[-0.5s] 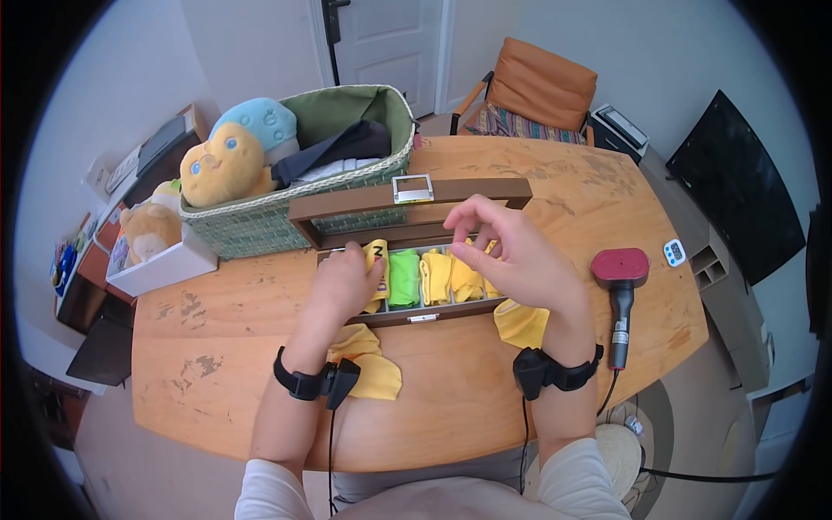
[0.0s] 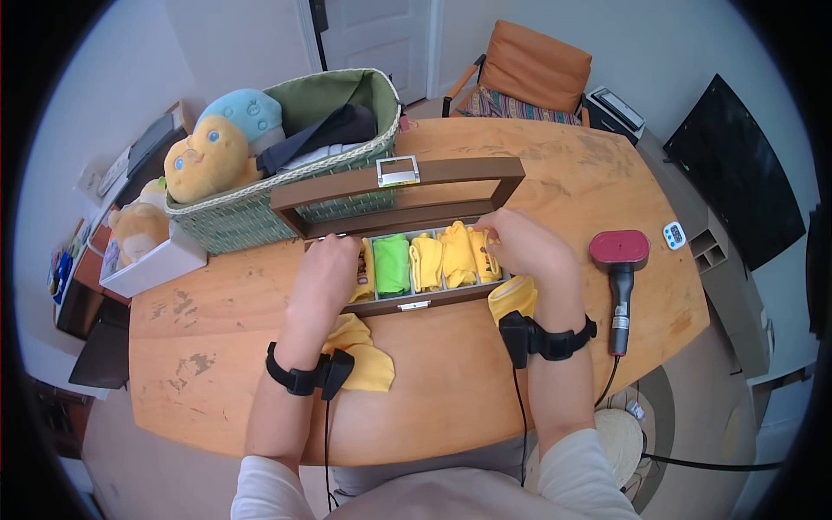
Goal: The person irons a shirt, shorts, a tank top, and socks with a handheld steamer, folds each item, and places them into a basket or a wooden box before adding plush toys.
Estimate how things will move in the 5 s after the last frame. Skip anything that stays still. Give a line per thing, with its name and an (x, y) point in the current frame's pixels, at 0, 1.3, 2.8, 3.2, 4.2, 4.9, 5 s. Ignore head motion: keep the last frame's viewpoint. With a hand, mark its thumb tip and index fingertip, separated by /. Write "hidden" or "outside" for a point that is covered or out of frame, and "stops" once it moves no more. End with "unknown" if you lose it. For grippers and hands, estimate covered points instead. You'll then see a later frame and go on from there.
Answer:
yellow sock: (361, 355) (358, 249) (383, 249) (379, 243) (365, 189) (320, 256) (327, 268)
yellow sock: (512, 299) (535, 184) (399, 258) (406, 250) (380, 179) (320, 256) (326, 268)
left hand: (356, 259)/(354, 255) (332, 225)/(357, 225) (361, 225)/(390, 193) (389, 232)/(393, 187) (383, 223)/(364, 182) (330, 263)/(303, 253) (331, 266)/(313, 252)
right hand: (491, 247)/(483, 233) (572, 154)/(565, 178) (412, 204)/(394, 184) (424, 228)/(409, 177) (414, 221)/(423, 157) (387, 249)/(393, 199) (388, 253)/(394, 196)

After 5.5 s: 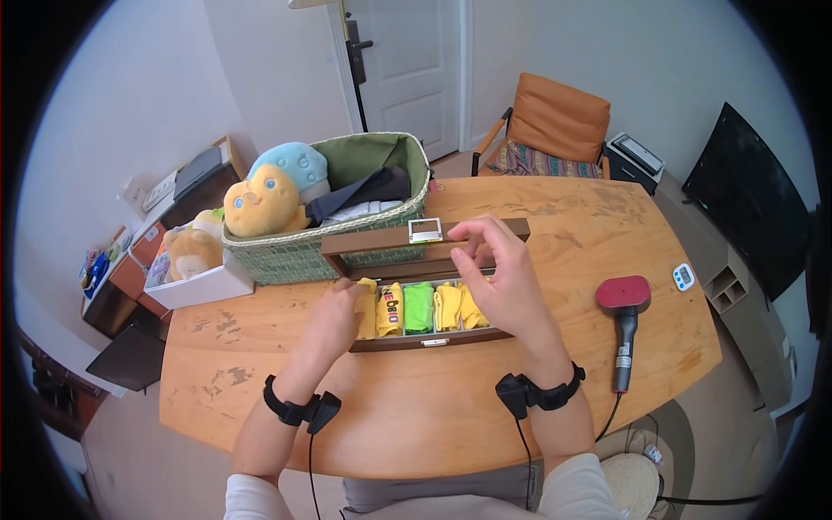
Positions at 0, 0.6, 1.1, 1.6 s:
wooden box lid with glass window: (426, 247) (423, 249) (431, 300) (431, 302)
left hand: (359, 306)/(366, 286) (361, 316)/(360, 304) (340, 314)/(334, 317) (422, 341)/(404, 304)
right hand: (455, 255)/(455, 235) (425, 235)/(435, 224) (440, 332)/(445, 329) (449, 365)/(447, 360)

